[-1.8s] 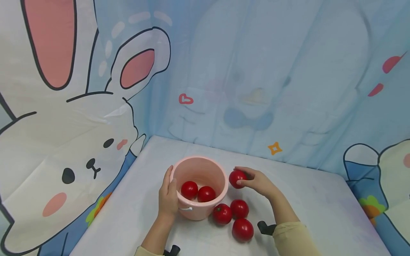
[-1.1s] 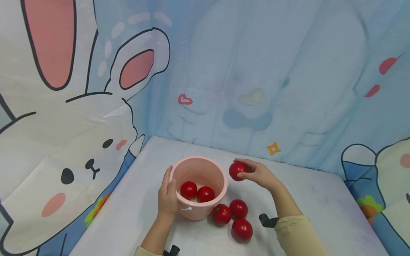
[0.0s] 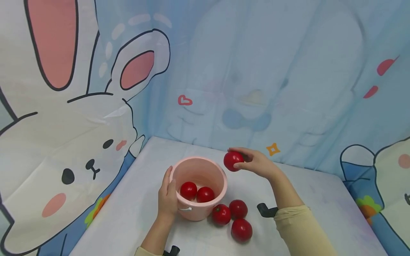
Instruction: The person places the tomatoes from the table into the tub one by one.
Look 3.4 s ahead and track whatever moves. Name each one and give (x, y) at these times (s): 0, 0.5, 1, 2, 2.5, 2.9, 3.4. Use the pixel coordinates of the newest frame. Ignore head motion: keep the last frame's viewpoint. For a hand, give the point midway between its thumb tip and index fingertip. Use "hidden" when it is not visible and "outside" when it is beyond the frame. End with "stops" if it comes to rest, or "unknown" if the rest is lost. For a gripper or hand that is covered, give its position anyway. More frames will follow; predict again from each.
red tomato: (233, 161) (227, 161) (219, 164) (199, 166) (188, 175) (188, 179) (188, 189)
right hand: (243, 157) (236, 157) (228, 160) (206, 161) (195, 172) (194, 177) (192, 179)

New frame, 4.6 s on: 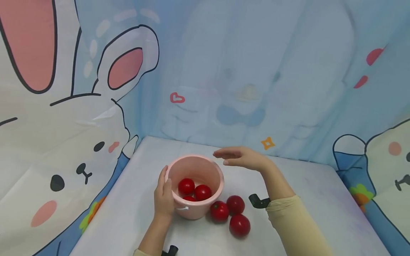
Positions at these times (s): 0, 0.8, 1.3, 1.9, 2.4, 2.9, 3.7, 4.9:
red tomato: (235, 205) (235, 205) (235, 205) (236, 204) (236, 204) (240, 194) (243, 182) (240, 164)

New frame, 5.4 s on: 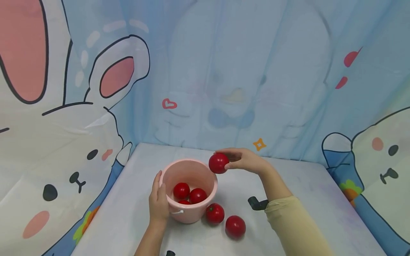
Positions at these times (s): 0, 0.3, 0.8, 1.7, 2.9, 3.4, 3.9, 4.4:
red tomato: (218, 163) (212, 162) (204, 163) (192, 170) (181, 194) (187, 192) stops
right hand: (232, 159) (225, 158) (217, 158) (203, 165) (189, 182) (189, 180) (207, 162) (242, 173)

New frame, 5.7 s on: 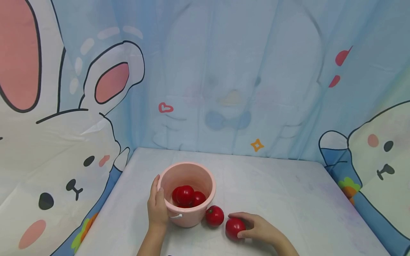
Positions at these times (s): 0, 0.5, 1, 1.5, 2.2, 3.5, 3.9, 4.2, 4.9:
red tomato: (235, 228) (237, 223) (239, 202) (240, 184) (234, 176) (209, 169) (202, 169) (195, 170) (181, 175)
right hand: (243, 221) (245, 216) (250, 197) (250, 181) (245, 171) (219, 165) (211, 165) (204, 165) (190, 171)

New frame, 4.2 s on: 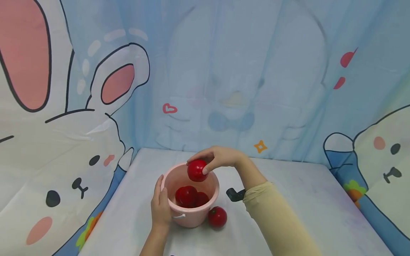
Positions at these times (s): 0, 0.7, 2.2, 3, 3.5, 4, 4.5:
red tomato: (198, 170) (184, 175) (180, 198) stops
right hand: (207, 166) (193, 171) (186, 185) (216, 168) (234, 182) (234, 204) (232, 211)

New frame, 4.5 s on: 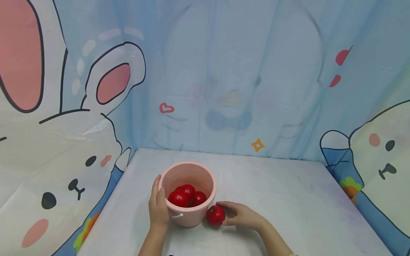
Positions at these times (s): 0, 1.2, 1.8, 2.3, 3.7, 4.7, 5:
red tomato with green stem: (216, 215) (221, 208) (230, 187) (230, 176) (215, 170) (198, 169) (193, 168)
right hand: (230, 210) (233, 203) (242, 185) (243, 174) (229, 165) (211, 164) (206, 164)

